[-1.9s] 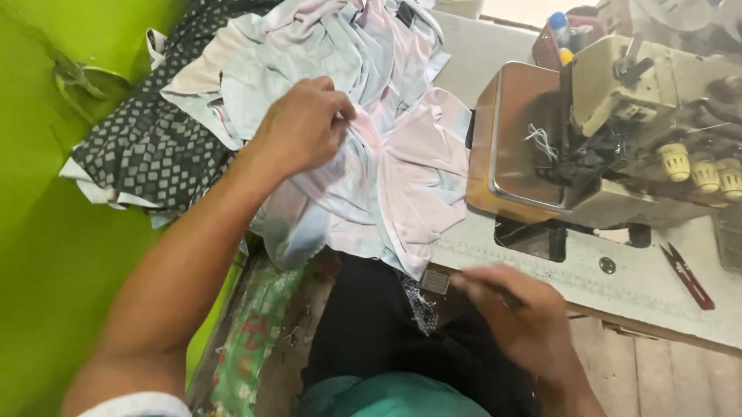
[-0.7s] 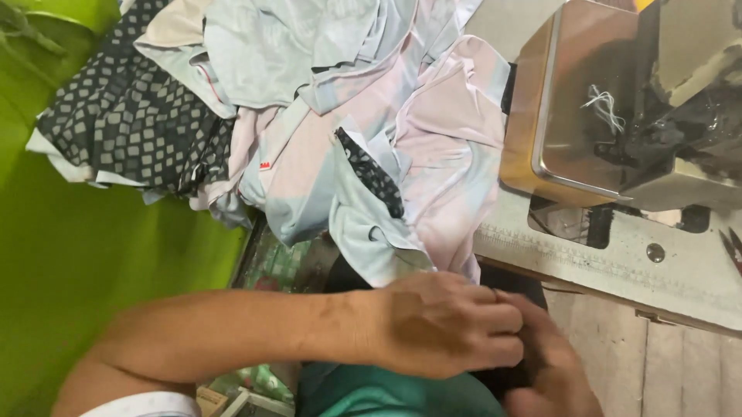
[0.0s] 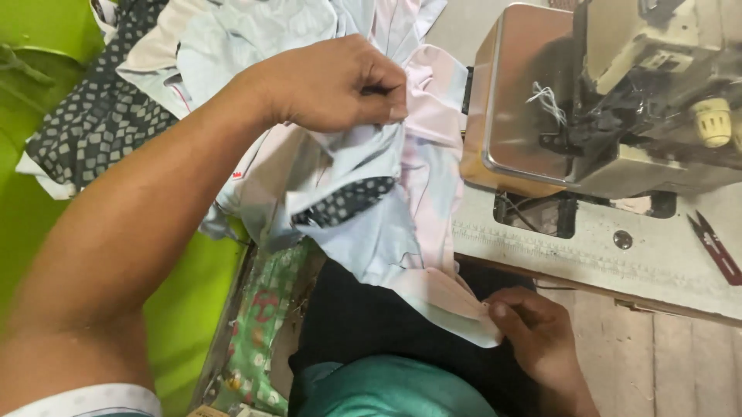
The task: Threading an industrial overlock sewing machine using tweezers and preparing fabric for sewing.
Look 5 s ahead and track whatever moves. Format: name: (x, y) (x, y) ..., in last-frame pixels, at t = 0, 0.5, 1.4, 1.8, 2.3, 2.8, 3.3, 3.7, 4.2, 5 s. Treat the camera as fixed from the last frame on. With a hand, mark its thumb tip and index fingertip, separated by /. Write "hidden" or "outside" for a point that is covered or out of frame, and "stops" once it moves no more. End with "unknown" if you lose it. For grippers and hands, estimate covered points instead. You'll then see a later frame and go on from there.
pink and pale blue garment: (388, 208) (406, 185) (456, 203) (486, 171) (476, 201) (475, 195) (486, 192) (486, 187) (483, 184) (478, 186)
left hand: (399, 118)/(377, 126) (455, 113)/(430, 115) (518, 113)/(503, 104) (484, 143)/(514, 129) (512, 154)/(554, 130) (529, 136)/(548, 129) (532, 133)/(550, 129) (528, 119)/(553, 114) (488, 147)/(518, 165) (489, 157)/(532, 146)
right hand: (495, 304)/(486, 304) (426, 250)/(457, 182) (517, 224)/(502, 224) (522, 220)/(510, 231) (547, 257)/(520, 248) (543, 247)/(515, 229) (548, 248)/(518, 238) (547, 238)/(520, 225) (550, 226)/(540, 205) (541, 225)/(527, 210)

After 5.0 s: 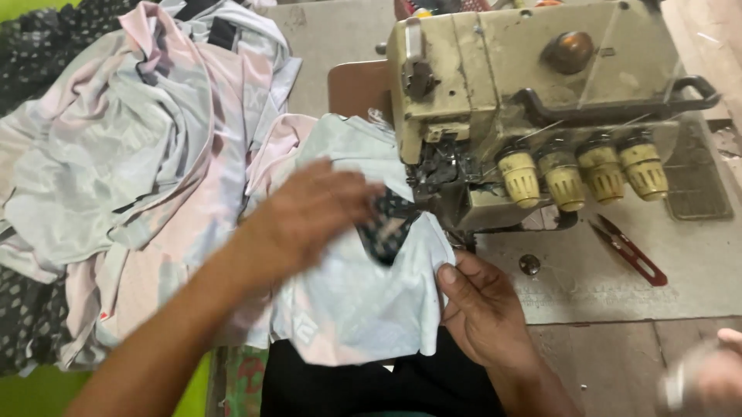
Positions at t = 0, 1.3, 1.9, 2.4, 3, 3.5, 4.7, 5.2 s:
pink and pale blue garment: (359, 255) (362, 266) (344, 254) (348, 252) (356, 218) (357, 219) (331, 248) (323, 280)
red-handled thread snips: (631, 251) (631, 251) (631, 251) (631, 251) (631, 251) (630, 224) hidden (511, 308)
left hand: (356, 226)/(384, 213) (344, 225)/(397, 191) (346, 174)/(389, 143) (367, 182)/(376, 136) (385, 110)/(385, 86) (374, 104)/(361, 99) (226, 244)/(252, 224) (246, 253)/(242, 225)
right hand: (443, 271)/(428, 255) (423, 283)/(415, 284) (423, 272)/(399, 270) (441, 263)/(420, 264) (579, 255)/(582, 234) (620, 224)/(631, 204) (693, 259)/(676, 257) (478, 295)/(474, 288)

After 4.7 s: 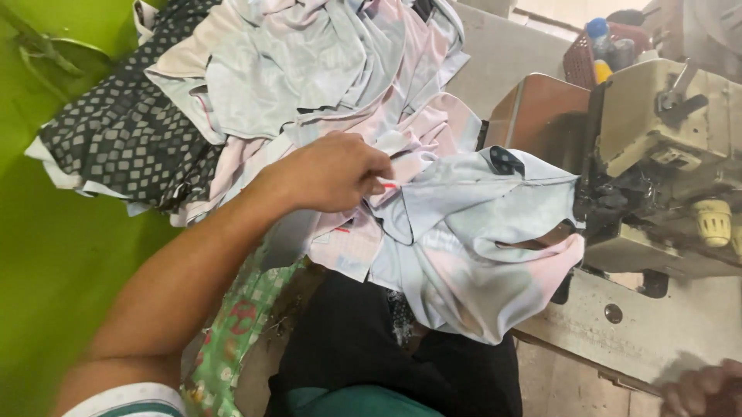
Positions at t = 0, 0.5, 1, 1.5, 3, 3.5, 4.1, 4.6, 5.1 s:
pink and pale blue garment: (464, 232) (481, 251) (478, 247) (476, 215) (479, 237) (470, 205) (447, 245) (445, 251) (421, 272)
red-handled thread snips: hidden (625, 364) (624, 303) (606, 297) (625, 293) (600, 336) (526, 400) (425, 399) (266, 364)
left hand: (377, 191)/(397, 184) (425, 202)/(442, 178) (495, 266)/(512, 240) (546, 274)/(556, 255) (543, 186)/(561, 166) (459, 122)/(443, 119) (321, 219)/(325, 181) (284, 250)/(287, 254) (297, 297)/(289, 301)
right hand: (736, 381)/(723, 372) (565, 326)/(565, 318) (560, 292)/(545, 307) (521, 282)/(519, 276) (530, 283)/(531, 292) (548, 326)/(543, 308) (519, 382)/(490, 361) (458, 367)/(419, 368) (334, 319)/(310, 340)

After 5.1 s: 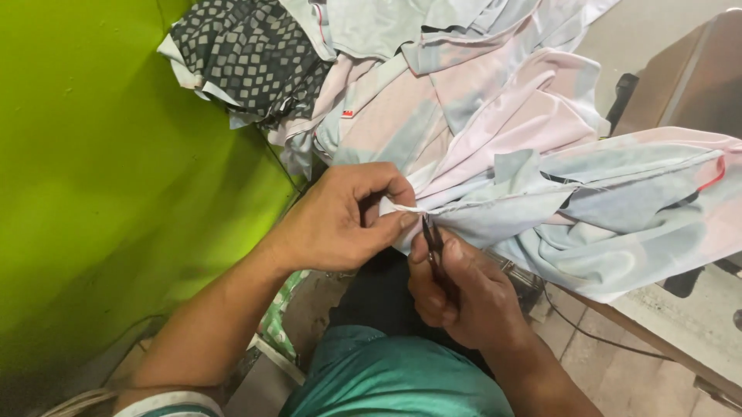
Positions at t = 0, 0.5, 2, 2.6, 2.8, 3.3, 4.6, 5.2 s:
pink and pale blue garment: (568, 208) (565, 199) (582, 192) (634, 198) (659, 200) (727, 198) (710, 174) (705, 164)
red-handled thread snips: (436, 249) (434, 241) outside outside (731, 323) (561, 232) (573, 193) (541, 191)
left hand: (412, 217)/(403, 219) (407, 215)/(409, 222) (529, 332)/(521, 328) (567, 272)/(560, 231) (519, 219)/(531, 219) (544, 183)/(548, 191) (551, 188)/(554, 176) (536, 169)/(543, 159)
right hand: (450, 244)/(416, 262) (446, 236)/(415, 256) outside/(741, 380) outside/(734, 325) outside/(679, 311) (585, 218)/(535, 220) (590, 197)/(558, 216) (557, 201)/(525, 207)

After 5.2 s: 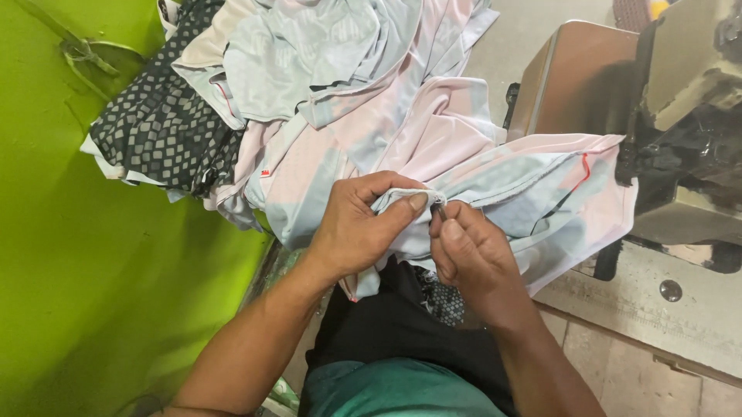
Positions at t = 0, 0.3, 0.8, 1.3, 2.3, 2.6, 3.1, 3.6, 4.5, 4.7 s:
pink and pale blue garment: (504, 191) (498, 190) (496, 204) (499, 203) (440, 231) (421, 241) (412, 231) (454, 235) (446, 228) (435, 225)
red-handled thread snips: (439, 214) (439, 217) (447, 228) (464, 223) (500, 211) (507, 219) (464, 218) (422, 217) (411, 207) (419, 215)
left hand: (424, 198)/(429, 186) (422, 208)/(429, 197) (428, 223)/(437, 210) (411, 208)/(422, 196) (385, 215)/(390, 210) (374, 210)/(377, 214) (382, 181)/(374, 190) (395, 184)/(382, 197) (378, 167)/(371, 183) (372, 164)/(364, 177)
right hand: (453, 222)/(431, 231) (444, 220)/(425, 231) (459, 229)/(443, 257) (535, 261)/(519, 290) (473, 211)/(467, 211) (470, 217)/(472, 220) (487, 236)/(466, 223) (411, 225)/(415, 206) (399, 220)/(406, 210) (407, 228)/(414, 215)

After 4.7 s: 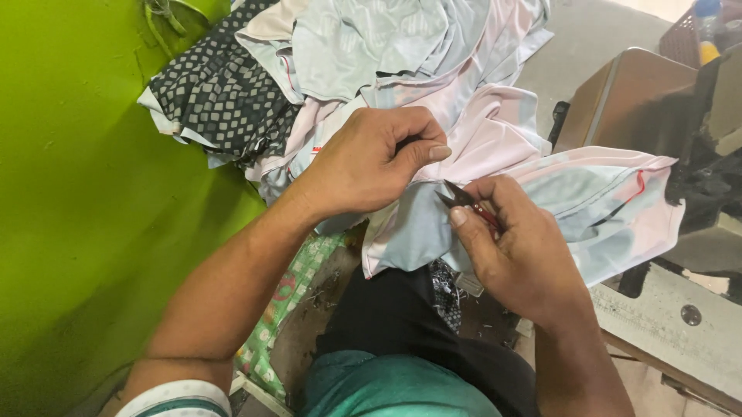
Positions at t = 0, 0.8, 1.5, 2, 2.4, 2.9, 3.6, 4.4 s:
pink and pale blue garment: (533, 197) (544, 198) (539, 196) (529, 205) (557, 205) (547, 234) (524, 233) (527, 232)
red-handled thread snips: (471, 205) (460, 190) (496, 199) (422, 210) (439, 202) (701, 233) (649, 203) (641, 184)
left hand: (442, 148)/(429, 160) (440, 156)/(431, 173) (403, 151)/(404, 161) (409, 147)/(404, 161) (433, 185)/(433, 195) (613, 185)/(600, 171) (599, 174)/(595, 171) (597, 168)/(581, 172)
right hand: (457, 216)/(464, 205) (448, 198)/(450, 179) (471, 204)/(473, 186) (412, 220)/(416, 197) (426, 205)/(420, 186) (662, 218)/(700, 193) (640, 210)/(657, 188) (631, 190)/(641, 172)

